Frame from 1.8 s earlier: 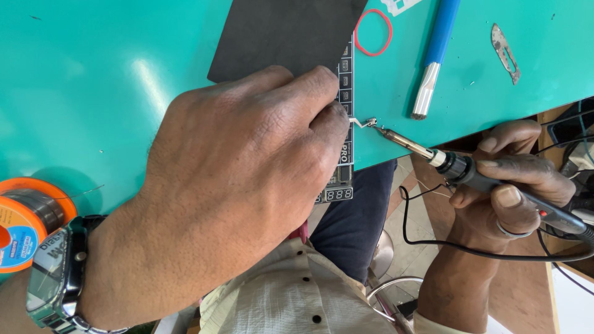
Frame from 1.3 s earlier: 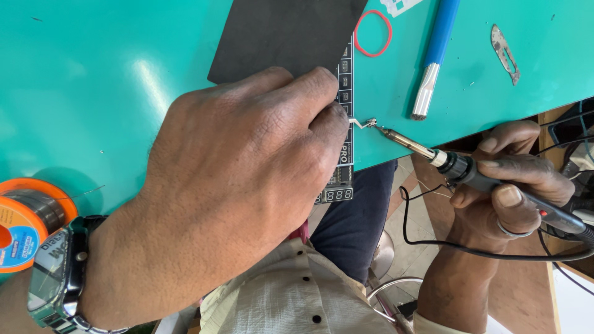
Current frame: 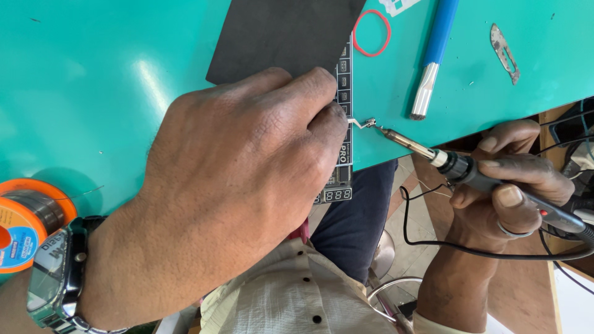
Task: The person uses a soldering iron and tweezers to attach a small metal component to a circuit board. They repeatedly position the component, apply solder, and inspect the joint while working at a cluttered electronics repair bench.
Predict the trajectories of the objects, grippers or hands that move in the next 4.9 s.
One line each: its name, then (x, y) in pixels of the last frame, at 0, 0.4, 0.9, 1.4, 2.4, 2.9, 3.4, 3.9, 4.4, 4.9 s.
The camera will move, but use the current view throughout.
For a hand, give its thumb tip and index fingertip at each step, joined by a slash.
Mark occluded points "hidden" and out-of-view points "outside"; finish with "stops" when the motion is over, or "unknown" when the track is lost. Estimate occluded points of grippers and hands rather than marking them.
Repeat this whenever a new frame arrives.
black soldering iron: (475, 175) (476, 177) (502, 180) outside outside outside outside outside hidden hidden
bent-tip metal tweezers: (353, 122) (354, 121) (369, 117) (350, 127) (367, 102) hidden (276, 5) hidden hidden hidden
small metal component: (369, 122) (371, 123) (379, 121) (354, 125) (359, 131) (362, 136) (371, 246) outside outside outside
left hand: (311, 158)/(318, 127) (311, 151)/(314, 128) (314, 155)/(322, 125) (298, 142)/(296, 129) (314, 143)/(301, 134) (312, 62)/(294, 21) (259, 24)/outside outside outside outside
right hand: (497, 185)/(482, 169) (500, 187)/(486, 171) (553, 201)/(543, 179) outside outside (372, 168)/(369, 141) (377, 261)/(394, 241) outside outside outside

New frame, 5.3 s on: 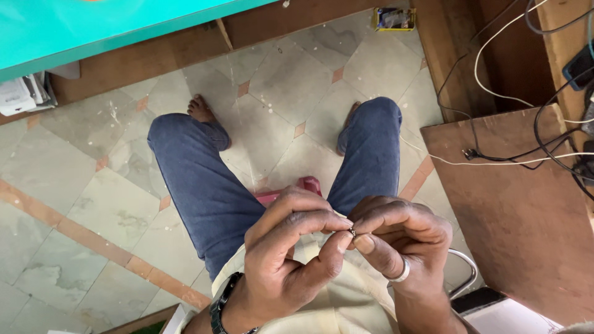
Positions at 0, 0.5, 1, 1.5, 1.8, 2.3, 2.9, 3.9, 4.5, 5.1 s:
small metal component: (353, 232) (344, 218) (322, 207) (328, 199) (327, 196) (331, 195) (330, 194) (313, 204) (318, 200) (323, 202)
left hand: (348, 239)/(340, 220) (338, 228)/(332, 205) (313, 211)/(307, 193) (318, 204)/(313, 183) (318, 202)/(312, 182) (321, 203)/(316, 185) (325, 202)/(318, 183) (303, 205)/(302, 194) (309, 204)/(306, 197) (316, 204)/(312, 192)
right hand: (358, 242)/(361, 228) (352, 221)/(352, 220) (336, 211)/(333, 201) (336, 201)/(334, 192) (333, 197)/(332, 189) (337, 195)/(334, 187) (338, 194)/(335, 188) (334, 210)/(351, 194) (336, 204)/(357, 184) (336, 201)/(362, 179)

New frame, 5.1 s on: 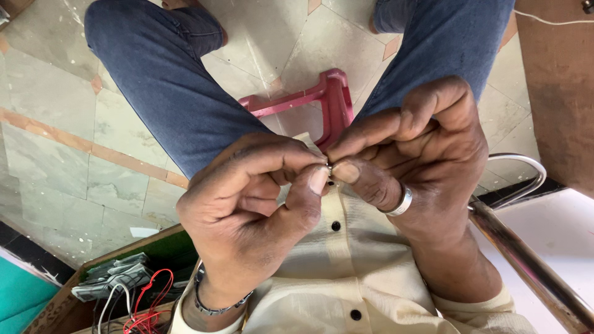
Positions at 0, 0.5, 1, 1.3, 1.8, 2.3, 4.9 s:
left hand: (318, 173)/(307, 156) (321, 173)/(310, 156) (314, 180)/(300, 157) (314, 179)/(300, 161) (316, 180)/(301, 162) (310, 182)/(301, 159) (278, 144)/(276, 131)
right hand: (352, 164)/(403, 116) (356, 169)/(408, 123) (347, 169)/(403, 124) (347, 170)/(403, 126) (349, 168)/(409, 122) (352, 172)/(409, 126) (534, 201)/(560, 142)

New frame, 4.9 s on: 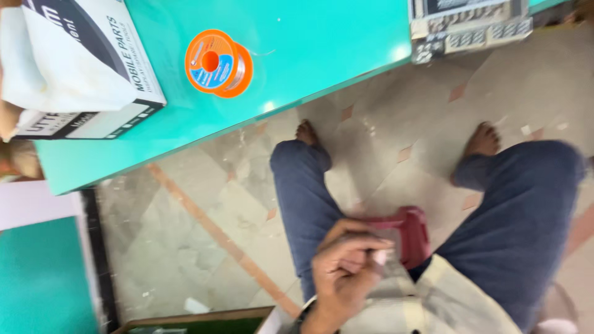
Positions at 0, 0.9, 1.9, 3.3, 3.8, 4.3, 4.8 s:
left hand: (381, 254)/(384, 244) (300, 98)/(289, 62) (364, 183)/(349, 169) (474, 328)/(481, 308) (476, 327)/(484, 313) (476, 330)/(483, 315) (476, 333)/(480, 314)
right hand: outside (563, 211)/(552, 184) outside outside outside outside outside

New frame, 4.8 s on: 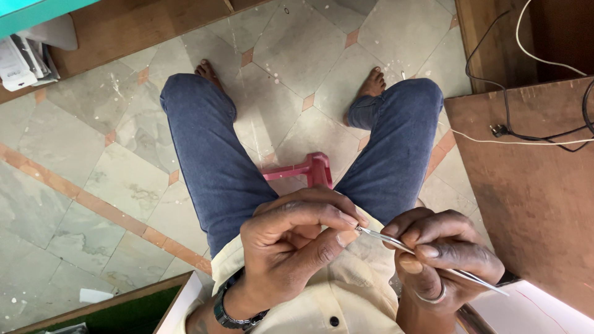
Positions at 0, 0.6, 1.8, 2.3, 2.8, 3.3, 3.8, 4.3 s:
bent-tip metal tweezers: (432, 262) (427, 279) (434, 276) (435, 276) (438, 270) (437, 277) (438, 278) (435, 285)
right hand: (416, 273)/(426, 251) (397, 282)/(414, 265) (405, 271)/(427, 261) (404, 266)/(425, 260) (413, 262)/(431, 255) (409, 274)/(430, 265) (410, 283)/(428, 267) (402, 278)/(425, 269)

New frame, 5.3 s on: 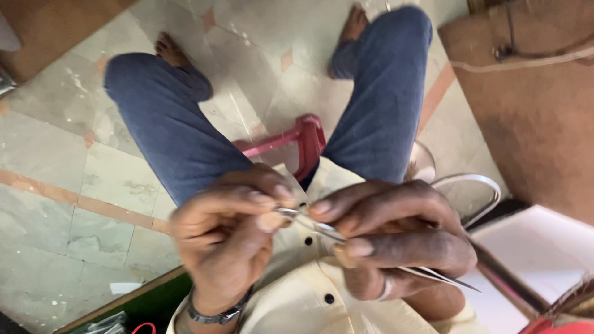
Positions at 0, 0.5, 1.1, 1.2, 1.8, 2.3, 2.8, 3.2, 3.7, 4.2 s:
bent-tip metal tweezers: (379, 254) (374, 251) (368, 242) (367, 242) (415, 203) (432, 298) (430, 323) (434, 328) (430, 282) (432, 298)
small metal component: (279, 210) (274, 211) (279, 210) (279, 209) (283, 192) (312, 243) (343, 297) (351, 298) (337, 261) (316, 237)
left hand: (273, 216)/(266, 205) (266, 223)/(259, 207) (270, 218)/(261, 202) (272, 216)/(259, 199) (278, 203)/(274, 186) (312, 254)/(302, 235) (336, 299)/(331, 282) (339, 298)/(335, 283) (332, 269)/(327, 255) (310, 238)/(301, 228)
right hand: (353, 271)/(367, 243) (330, 259)/(358, 235) (349, 272)/(357, 237) (343, 260)/(357, 234) (376, 212)/(381, 184) (398, 309)/(394, 238) (358, 310)/(382, 296) (372, 323)/(395, 303) (382, 282)/(398, 237) (375, 283)/(391, 240)

